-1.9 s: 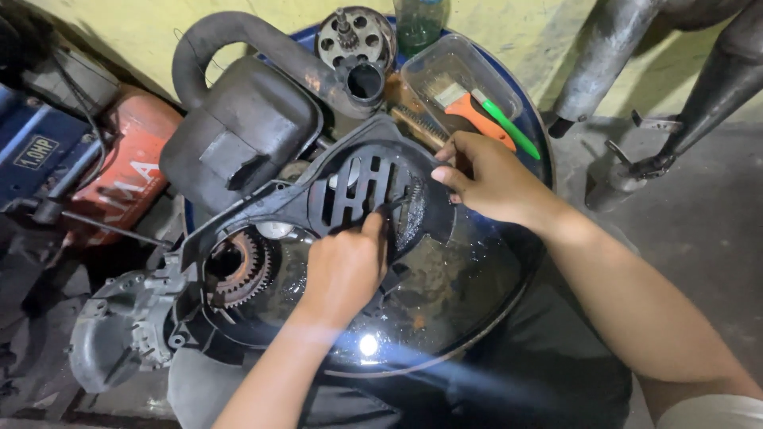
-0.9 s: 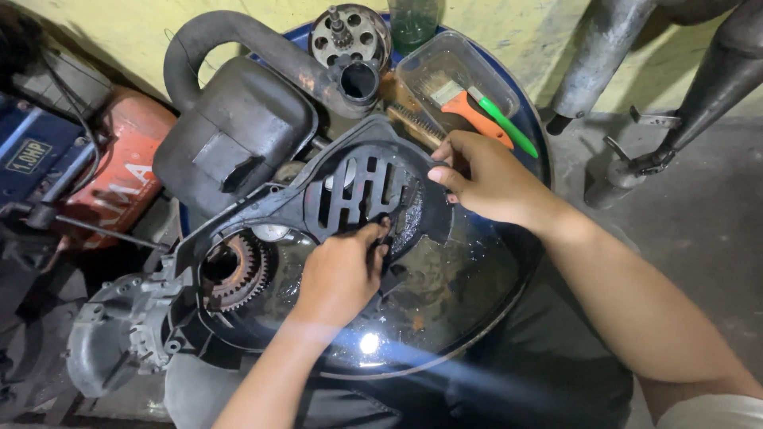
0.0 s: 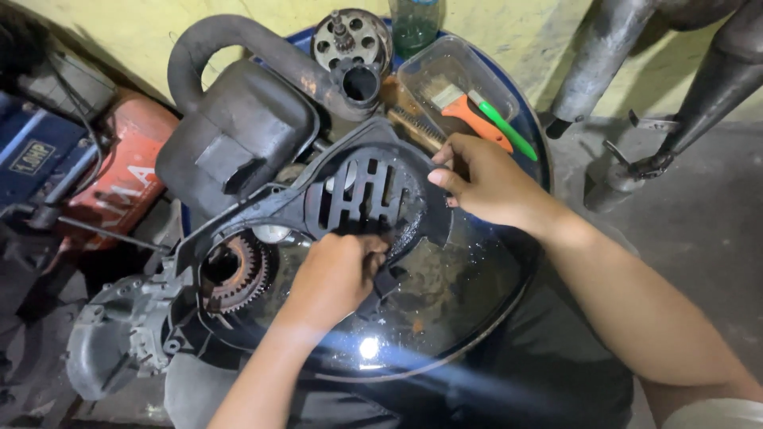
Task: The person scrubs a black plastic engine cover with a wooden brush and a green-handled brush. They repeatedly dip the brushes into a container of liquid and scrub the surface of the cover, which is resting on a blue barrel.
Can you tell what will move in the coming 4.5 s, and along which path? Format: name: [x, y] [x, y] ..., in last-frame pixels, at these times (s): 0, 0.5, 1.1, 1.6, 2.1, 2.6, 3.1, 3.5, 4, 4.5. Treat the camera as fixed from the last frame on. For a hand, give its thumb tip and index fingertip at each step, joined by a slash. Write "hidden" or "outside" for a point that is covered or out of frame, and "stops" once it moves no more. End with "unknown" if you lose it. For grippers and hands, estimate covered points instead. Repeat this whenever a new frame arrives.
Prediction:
small black scrubbing brush: [392, 238] [386, 256] [369, 266] [374, 266] [387, 255] [391, 250] [384, 258] [393, 245] [391, 253] [396, 239]
left hand: [372, 261]/[381, 261] [363, 275]/[374, 275] [338, 299]/[353, 288] [338, 291]/[345, 293] [345, 285]/[355, 286] [364, 279]/[377, 281] [349, 287]/[367, 284] [366, 272]/[379, 272] [361, 276]/[375, 278] [374, 261]/[384, 262]

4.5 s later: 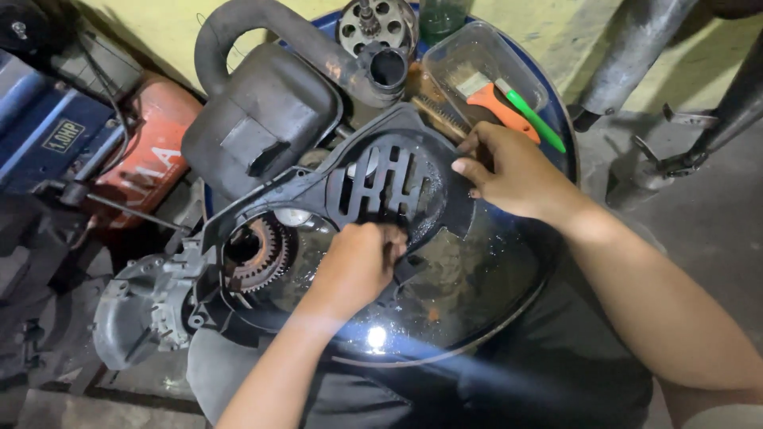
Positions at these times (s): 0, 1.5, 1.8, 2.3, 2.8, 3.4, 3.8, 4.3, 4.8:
small black scrubbing brush: [414, 230] [406, 240] [400, 241] [393, 249] [378, 250] [375, 246] [380, 247] [401, 225] [417, 222]
left hand: [392, 250]/[401, 252] [380, 263]/[390, 261] [369, 259]/[379, 264] [360, 262]/[372, 264] [341, 257]/[360, 260] [344, 266]/[365, 249] [349, 253]/[358, 261] [379, 248]/[393, 246] [417, 252]/[423, 240]

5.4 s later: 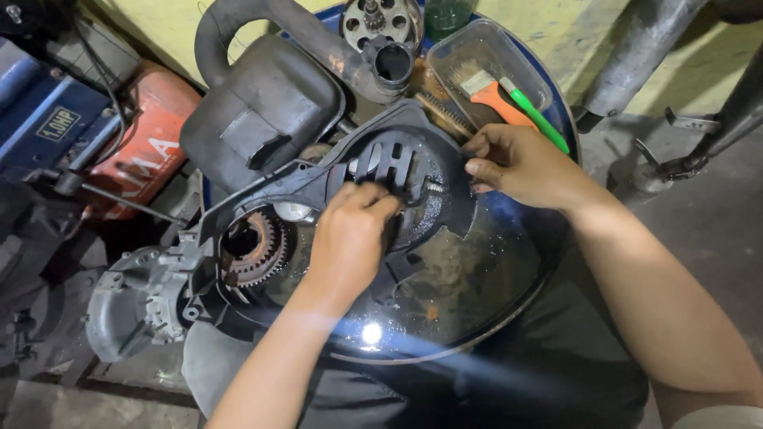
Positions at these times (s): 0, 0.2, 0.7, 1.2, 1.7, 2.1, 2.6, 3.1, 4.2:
small black scrubbing brush: [412, 199] [413, 191] [389, 163] [390, 170] [410, 167] [388, 167] [390, 170] [397, 172] [378, 162]
left hand: [395, 208]/[398, 214] [390, 204]/[406, 203] [399, 165]/[396, 159] [388, 165]/[380, 165] [405, 179]/[412, 181] [376, 174]/[381, 168] [373, 171]/[382, 168] [369, 194]/[369, 192] [358, 176]/[366, 167]

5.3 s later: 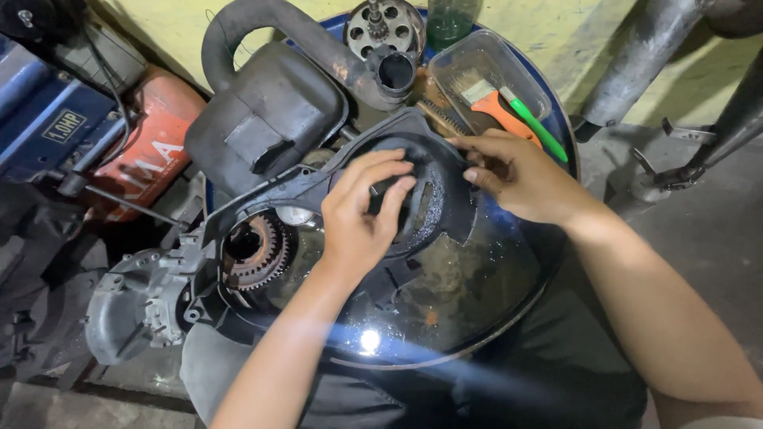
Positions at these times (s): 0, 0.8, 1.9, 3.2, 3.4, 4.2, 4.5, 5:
small black scrubbing brush: [386, 182] [394, 163] [391, 167] [416, 170] [425, 177] [424, 188] [427, 197] [436, 211]
left hand: [406, 173]/[405, 166] [374, 166]/[408, 180] [377, 169]/[403, 181] [401, 211]/[426, 197] [422, 228]/[439, 207] [407, 195]/[433, 199] [412, 199]/[439, 207] [418, 205]/[442, 226]
right hand: [467, 174]/[452, 142] [468, 179]/[452, 148] [468, 181]/[451, 159] [467, 179]/[461, 176] [466, 181]/[472, 189] [467, 187]/[448, 149] [466, 186]/[454, 163] [463, 184]/[452, 155]

